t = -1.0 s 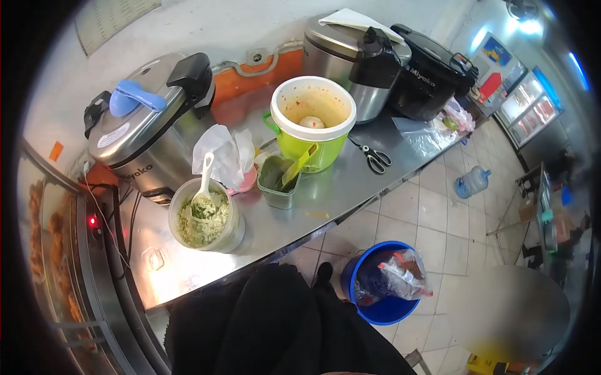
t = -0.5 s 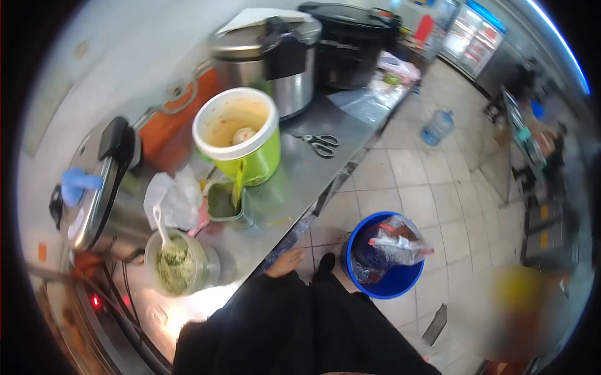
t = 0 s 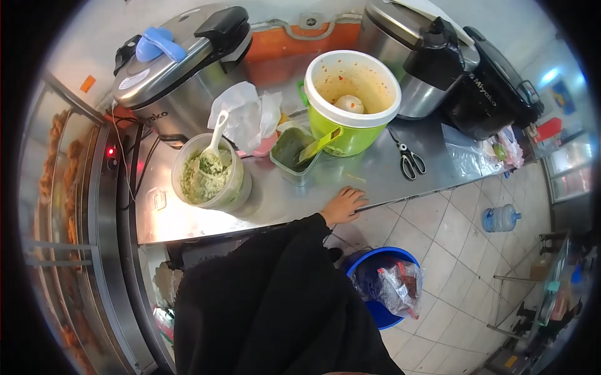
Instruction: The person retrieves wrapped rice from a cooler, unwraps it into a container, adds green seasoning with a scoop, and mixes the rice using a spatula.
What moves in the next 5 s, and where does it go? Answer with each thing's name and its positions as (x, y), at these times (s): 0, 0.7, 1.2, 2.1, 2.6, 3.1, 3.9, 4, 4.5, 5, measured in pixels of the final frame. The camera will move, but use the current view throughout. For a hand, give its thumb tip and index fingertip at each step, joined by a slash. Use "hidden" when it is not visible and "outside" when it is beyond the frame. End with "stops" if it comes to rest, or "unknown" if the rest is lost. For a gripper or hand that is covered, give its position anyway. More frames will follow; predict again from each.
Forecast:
left hand: (358, 214)/(367, 202) (356, 212)/(367, 201) (350, 196)/(360, 186) (398, 346)/(401, 341) outside outside outside outside outside outside

